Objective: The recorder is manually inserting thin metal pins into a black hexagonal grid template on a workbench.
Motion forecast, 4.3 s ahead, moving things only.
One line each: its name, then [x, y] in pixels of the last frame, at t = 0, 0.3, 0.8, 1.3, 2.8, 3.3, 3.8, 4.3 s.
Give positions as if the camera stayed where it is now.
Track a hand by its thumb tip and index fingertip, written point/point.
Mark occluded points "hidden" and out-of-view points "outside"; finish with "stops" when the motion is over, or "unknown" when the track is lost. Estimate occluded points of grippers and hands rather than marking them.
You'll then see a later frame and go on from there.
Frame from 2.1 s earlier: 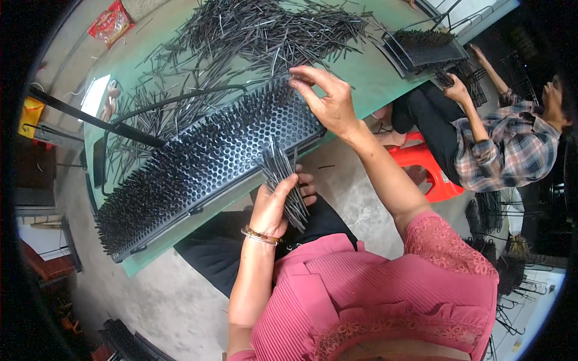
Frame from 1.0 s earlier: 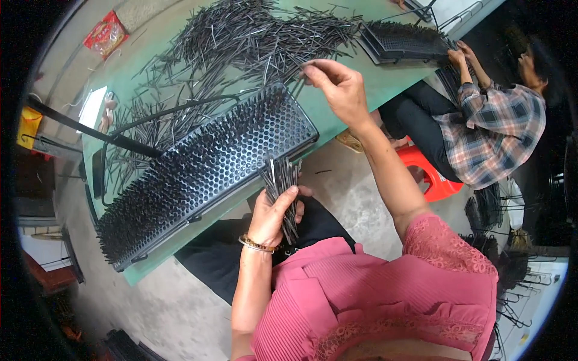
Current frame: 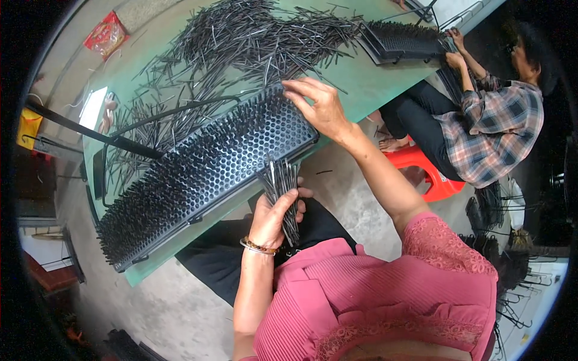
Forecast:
bundle of thin dark metal pins: [284, 199] [285, 199] [275, 195] [272, 197] [280, 199] stops
left hand: [294, 189]/[300, 182] [294, 190]/[300, 183] [284, 185]/[290, 173] [280, 185]/[283, 176] [289, 189]/[292, 179] [285, 189]/[291, 179] [287, 190]/[292, 179] [282, 188]/[290, 179]
right hand: [290, 95]/[287, 82] [291, 95]/[288, 85] [278, 169]/[279, 170] [293, 120]/[291, 121] [265, 116]/[268, 106] stops

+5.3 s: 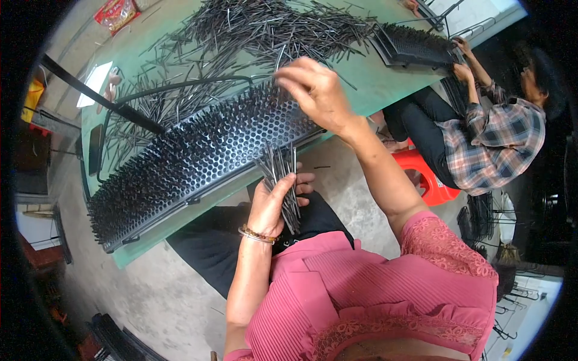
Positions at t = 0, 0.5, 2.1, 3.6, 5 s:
right hand: [285, 84]/[280, 75] [313, 68]/[310, 62] [280, 108]/[274, 99] [274, 107]/[272, 100] [282, 123]/[283, 116]

